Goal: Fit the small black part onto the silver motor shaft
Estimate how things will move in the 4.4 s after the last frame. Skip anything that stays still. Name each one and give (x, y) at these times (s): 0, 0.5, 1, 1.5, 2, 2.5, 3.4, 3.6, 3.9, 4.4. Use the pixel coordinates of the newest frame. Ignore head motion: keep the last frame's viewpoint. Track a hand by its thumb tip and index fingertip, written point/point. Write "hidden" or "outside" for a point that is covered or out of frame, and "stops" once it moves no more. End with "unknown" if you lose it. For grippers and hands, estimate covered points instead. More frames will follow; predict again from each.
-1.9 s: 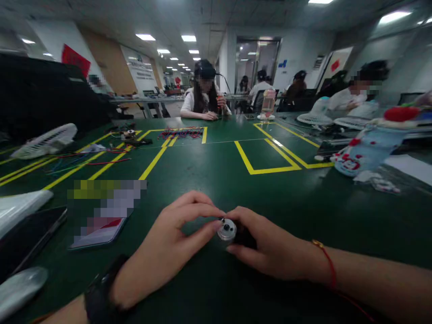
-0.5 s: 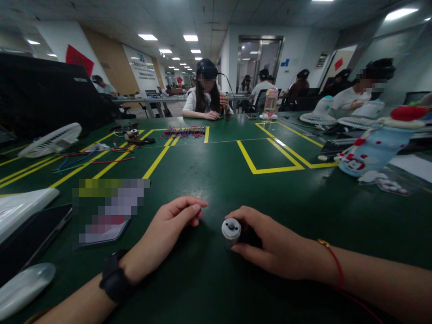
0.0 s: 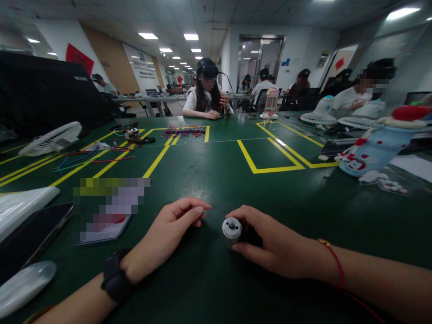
small black ring-shaped part: (232, 225) (232, 225) (232, 225) (231, 224) (222, 217) (219, 238) stops
left hand: (205, 206)/(211, 207) (206, 208)/(213, 210) (207, 211)/(214, 213) (225, 223)/(238, 217) (218, 217)/(223, 219) (217, 241)/(224, 243) (198, 203)/(204, 199) (198, 204)/(204, 201) (197, 204)/(205, 198) (216, 248)/(218, 236)

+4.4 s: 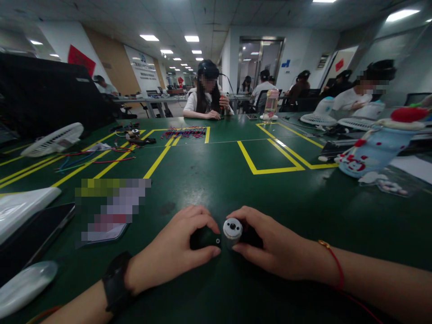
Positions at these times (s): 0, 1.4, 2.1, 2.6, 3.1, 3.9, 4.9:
small black ring-shaped part: (218, 241) (218, 241) (218, 241) (218, 241) (232, 221) (218, 235) (217, 237)
left hand: (216, 249)/(218, 236) (207, 207)/(216, 203) (208, 207)/(214, 214) (215, 216)/(226, 213) (226, 219)/(234, 221) (218, 236)/(225, 232) (217, 231)/(220, 227)

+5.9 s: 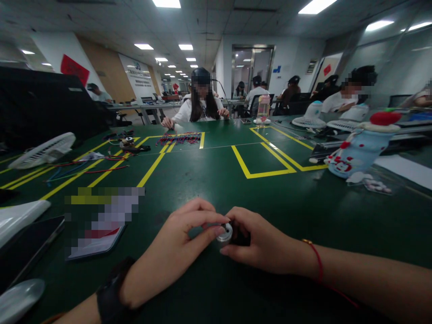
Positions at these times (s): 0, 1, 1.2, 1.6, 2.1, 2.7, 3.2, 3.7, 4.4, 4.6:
small black ring-shaped part: (225, 226) (224, 229) (224, 229) (224, 229) (224, 228) (213, 239) (211, 245) (211, 245) (212, 247) (215, 224)
left hand: (219, 227)/(233, 223) (199, 208)/(199, 215) (198, 207)/(197, 217) (204, 214)/(202, 236) (223, 227)/(231, 225) (212, 240)/(219, 241) (209, 238)/(220, 234) (195, 232)/(199, 233) (210, 251)/(212, 245) (212, 228)/(217, 227)

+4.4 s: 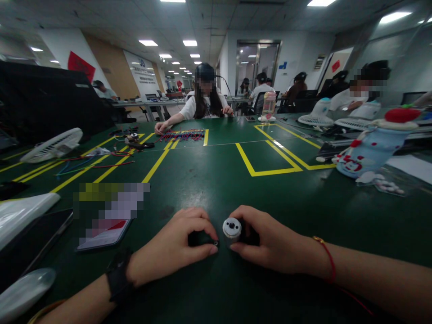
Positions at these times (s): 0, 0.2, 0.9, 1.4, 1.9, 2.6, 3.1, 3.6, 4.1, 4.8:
small black ring-shaped part: (217, 244) (220, 221) (227, 221) (229, 226) (229, 226) (229, 226) (229, 225) (217, 231) (217, 239) (217, 239)
left hand: (215, 248)/(217, 242) (217, 225)/(222, 224) (223, 222)/(232, 219) (217, 220)/(226, 216) (203, 205)/(205, 211) (208, 213)/(212, 216) (227, 227)/(234, 226) (215, 232)/(220, 232) (213, 229)/(220, 226) (204, 216)/(211, 215)

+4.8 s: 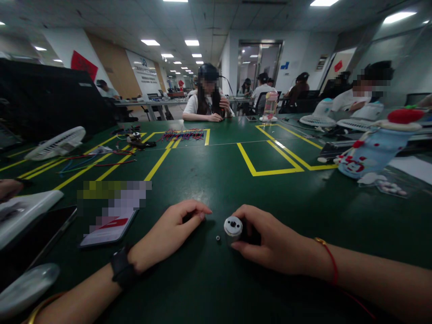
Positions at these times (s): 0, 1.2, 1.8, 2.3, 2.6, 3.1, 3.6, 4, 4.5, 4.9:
small black ring-shaped part: (218, 238) (218, 239) (232, 221) (232, 224) (232, 224) (232, 224) (232, 224) (232, 221) (217, 231) (217, 238)
left hand: (205, 214)/(212, 214) (217, 245)/(220, 237) (229, 223)/(237, 222) (211, 211)/(216, 211) (199, 198)/(202, 204) (203, 203)/(206, 208) (213, 212)/(219, 210) (228, 221)/(236, 223) (217, 231)/(222, 233) (215, 234)/(222, 233)

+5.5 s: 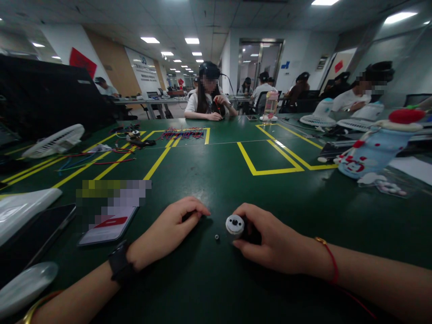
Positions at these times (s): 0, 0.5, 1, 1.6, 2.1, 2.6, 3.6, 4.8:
small black ring-shaped part: (217, 237) (217, 237) (223, 214) (233, 222) stops
left hand: (201, 214)/(211, 217) (211, 241)/(215, 233) (220, 218)/(225, 216) (228, 224)/(240, 223) (204, 201)/(209, 207) (203, 201)/(208, 207) (210, 208)/(215, 199) (215, 234)/(222, 230)

